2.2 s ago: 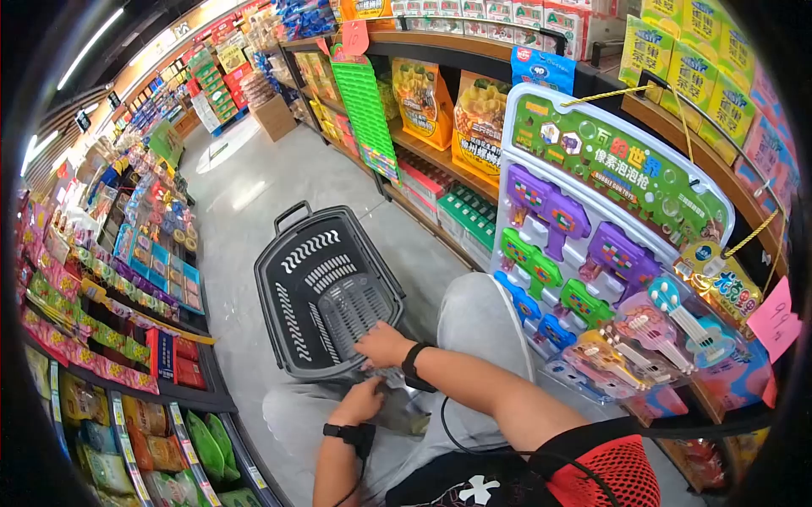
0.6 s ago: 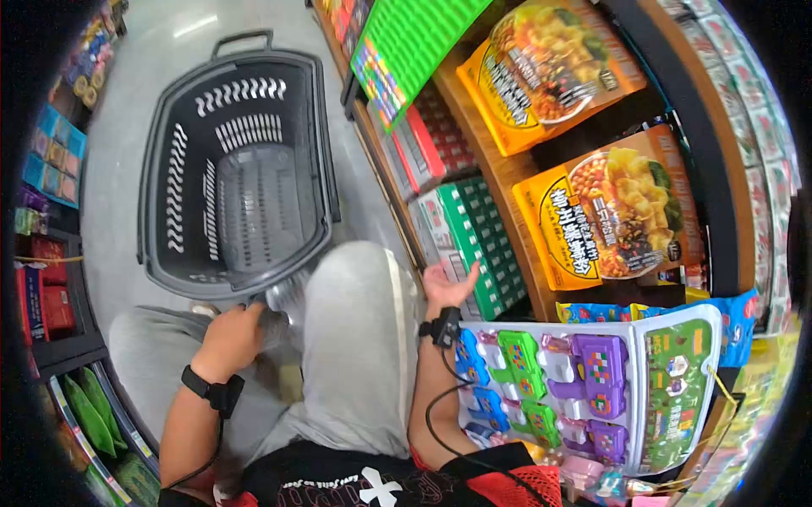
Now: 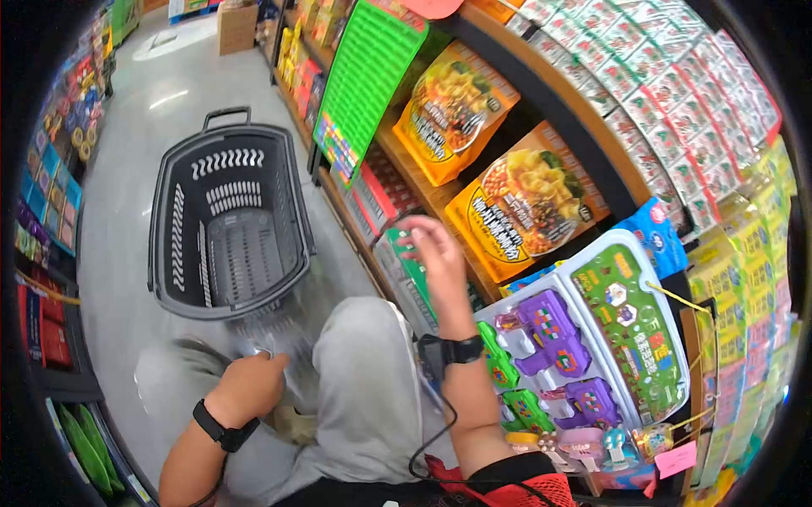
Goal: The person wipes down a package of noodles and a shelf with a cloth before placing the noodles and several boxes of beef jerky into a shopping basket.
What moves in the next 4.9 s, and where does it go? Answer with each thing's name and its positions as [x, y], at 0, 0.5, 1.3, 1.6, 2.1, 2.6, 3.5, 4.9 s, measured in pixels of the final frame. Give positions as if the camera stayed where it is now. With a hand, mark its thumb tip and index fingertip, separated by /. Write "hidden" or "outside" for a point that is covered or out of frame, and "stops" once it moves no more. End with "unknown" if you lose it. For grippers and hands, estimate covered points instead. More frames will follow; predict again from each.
gray cleaning cloth: [264, 349] [273, 302] [155, 220] [198, 219] [237, 253] [326, 184] [183, 241] [258, 245]
orange noodle package: [527, 203] [511, 201] [255, 236] [247, 235] [235, 285] [204, 236] [233, 232] [214, 272]
left hand: [275, 380]/[279, 364] [278, 335]/[279, 324] [177, 252]/[181, 233] [226, 295]/[214, 251] [253, 317]/[273, 284] [148, 230]/[173, 215] [222, 278]/[201, 240] [203, 297]/[198, 269]
right hand: [415, 231]/[407, 223] [546, 160]/[553, 164] [299, 150]/[298, 143] [212, 263]/[206, 252] [262, 282]/[245, 242] [320, 197]/[342, 160] [197, 263]/[185, 224] [260, 238]/[271, 241]

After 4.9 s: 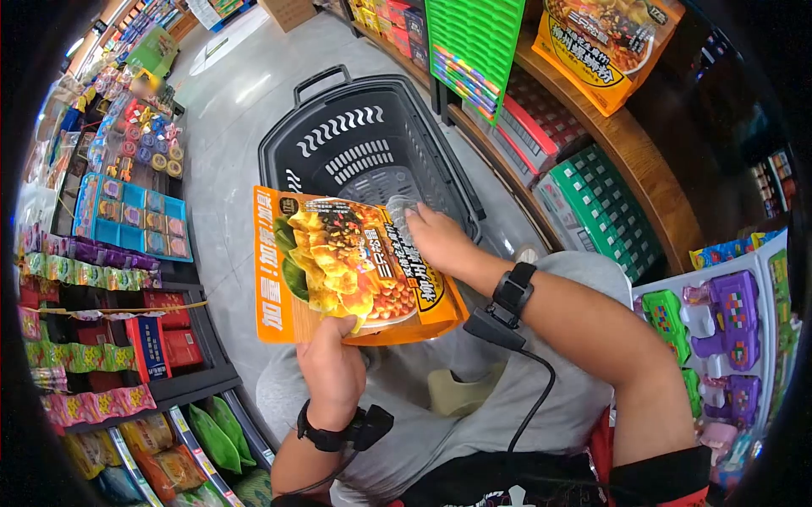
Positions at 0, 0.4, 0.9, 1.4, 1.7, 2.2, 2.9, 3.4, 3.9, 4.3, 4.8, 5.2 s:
gray cleaning cloth: [402, 218] [338, 305] [386, 264] [409, 211] [435, 246] [460, 235] [471, 176] [372, 358] [469, 178] [305, 266] [374, 207] [311, 267]
orange noodle package: [353, 269] [339, 260] [302, 257] [308, 247] [315, 264] [336, 270] [373, 231] [382, 268] [387, 263] [449, 303] [369, 275] [313, 268]
left hand: [344, 319]/[330, 280] [270, 297]/[300, 258] [226, 285]/[248, 251] [212, 307]/[236, 263] [212, 317]/[235, 277] [241, 305]/[257, 282] [223, 279]/[225, 265] [292, 274]/[332, 255] [298, 284]/[324, 249] [365, 341]/[382, 299] [254, 309]/[286, 256] [238, 315]/[258, 264]
right hand: [404, 212]/[417, 207] [354, 348]/[314, 297] [387, 271]/[388, 244] [399, 194]/[393, 205] [408, 235]/[424, 243] [404, 191]/[390, 212] [425, 174]/[425, 166] [390, 369]/[372, 344] [518, 147]/[484, 91] [333, 342]/[286, 269] [373, 218]/[371, 197] [335, 342]/[296, 290]

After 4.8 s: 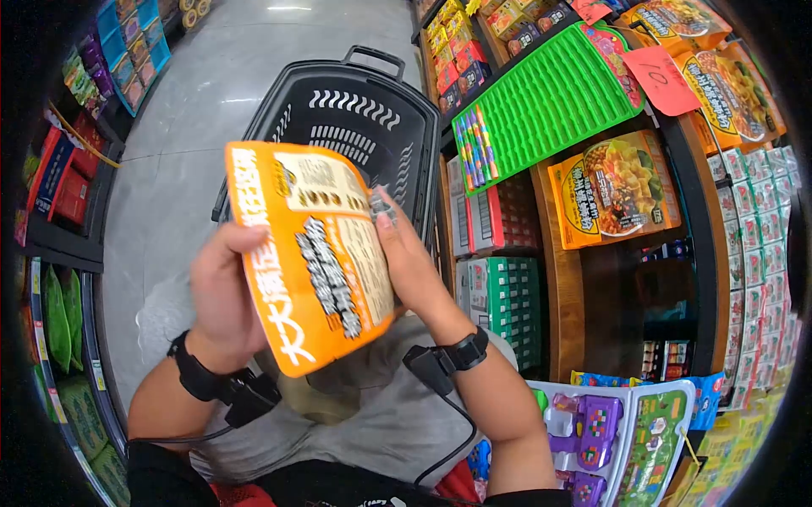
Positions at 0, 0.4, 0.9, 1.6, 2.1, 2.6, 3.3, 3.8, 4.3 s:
gray cleaning cloth: [381, 205] [336, 226] [403, 214] [424, 233] [439, 246] [395, 296] [464, 221] [628, 231] [643, 270]
orange noodle package: [315, 253] [271, 214] [319, 262] [352, 273] [284, 222] [295, 193] [308, 192] stops
orange noodle package: [614, 189] [614, 189] [614, 189] [614, 189] [614, 189] [614, 189] [614, 189] [620, 191] [605, 232]
left hand: [253, 228]/[312, 198] [238, 225]/[285, 186] [317, 311]/[350, 276] [359, 354]/[384, 327] [189, 204]/[252, 170] [314, 176]/[324, 177] [306, 193]/[294, 192] [344, 266]/[336, 251] [374, 261]/[376, 217]
right hand: [382, 216]/[377, 193] [310, 308]/[307, 238] [409, 193]/[415, 171] [422, 232]/[406, 217] [447, 191]/[420, 182] [385, 256]/[379, 267] [476, 206]/[471, 192] [657, 217]/[645, 213] [698, 255]/[679, 244]

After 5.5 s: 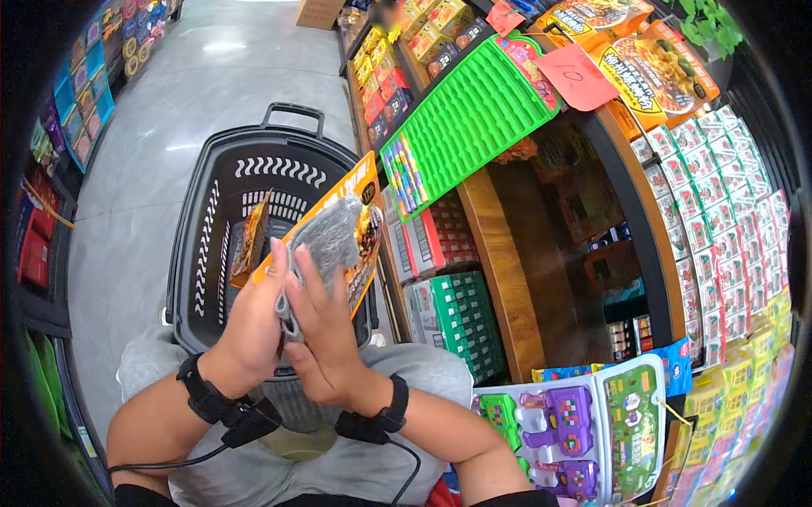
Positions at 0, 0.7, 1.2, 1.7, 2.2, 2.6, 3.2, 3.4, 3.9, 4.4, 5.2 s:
gray cleaning cloth: [320, 253] [345, 232] [300, 267] [326, 226] [376, 234] [356, 260] [313, 294] [300, 301] [357, 260] [336, 220] [282, 269]
orange noodle package: [336, 241] [274, 227] [233, 202] [282, 218] [259, 241] [255, 289] [244, 266] [234, 264] [249, 262] [273, 282] [251, 227]
left hand: [273, 241]/[316, 242] [212, 216]/[275, 206] [172, 190]/[228, 171] [239, 227]/[278, 205] [247, 238]/[246, 228] [265, 246]/[270, 238] [261, 228]/[248, 236] [279, 257]/[281, 263] [264, 256]/[276, 242] [280, 290]/[304, 258] [221, 241]/[251, 211]
right hand: [281, 338]/[285, 270] [336, 244]/[345, 217] [298, 275]/[298, 249] [292, 294]/[304, 234] [364, 248]/[382, 211] [348, 265]/[355, 247] [324, 302]/[322, 289] [308, 309]/[307, 299] [353, 275]/[370, 227] [321, 249]/[325, 207] [281, 329]/[265, 281]

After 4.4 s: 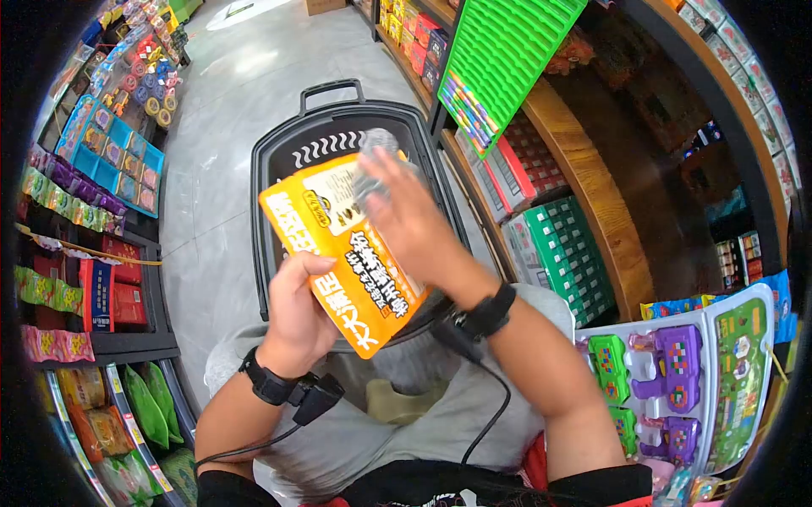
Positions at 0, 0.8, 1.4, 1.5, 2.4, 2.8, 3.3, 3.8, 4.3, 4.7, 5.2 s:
gray cleaning cloth: [378, 171] [321, 237] [410, 204] [407, 206] [640, 262] [639, 270] [565, 121] [582, 88] [643, 144] [680, 255] [636, 160]
orange noodle package: [345, 251] [312, 205] [304, 232] [315, 252] [364, 276] stops
left hand: [325, 257]/[351, 219] [257, 227]/[286, 190] [292, 228]/[304, 213] [322, 241]/[330, 245] [430, 350]/[434, 323] [412, 372]/[422, 337] [419, 392]/[436, 358] [417, 333]/[433, 305] [413, 335]/[426, 301] [382, 373]/[409, 325] [375, 414]/[402, 367]
right hand: [368, 206]/[364, 163] [335, 297]/[303, 252] [408, 207]/[421, 208] [407, 211]/[420, 211] [618, 248]/[636, 244] [623, 247]/[644, 257] [543, 122]/[554, 111] [573, 92]/[572, 84] [634, 142]/[641, 138] [673, 239]/[678, 247] [613, 141]/[610, 145]

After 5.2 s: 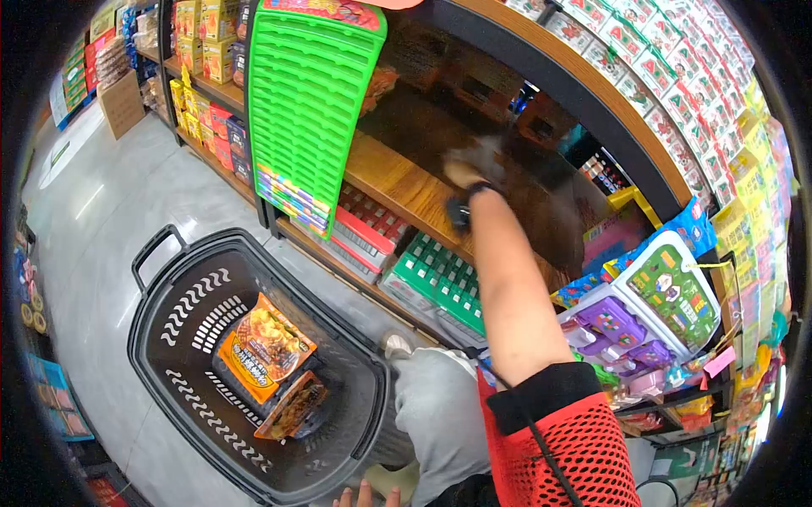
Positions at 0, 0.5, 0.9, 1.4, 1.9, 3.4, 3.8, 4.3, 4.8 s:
gray cleaning cloth: [475, 160] [475, 163] [455, 168] [544, 236] [256, 453] [175, 418] [207, 421] [223, 409] [230, 413]
orange noodle package: [293, 408] [293, 408] [293, 408] [293, 408] [293, 408] [607, 289] [558, 253] [570, 221] [576, 210]
left hand: outside/[394, 488] outside/[399, 479] outside/[412, 486] [406, 502]/[392, 474] [281, 462]/[218, 444] [213, 455]/[202, 434] [243, 458]/[232, 436] [254, 449]/[244, 427] [264, 450]/[254, 431]
right hand: [445, 155]/[442, 157] [448, 159]/[452, 152] [435, 186]/[433, 172] [512, 217]/[522, 224] [258, 464]/[246, 438] [696, 176]/[693, 164] [615, 207]/[608, 170] [493, 238]/[481, 224] [473, 226]/[471, 214]

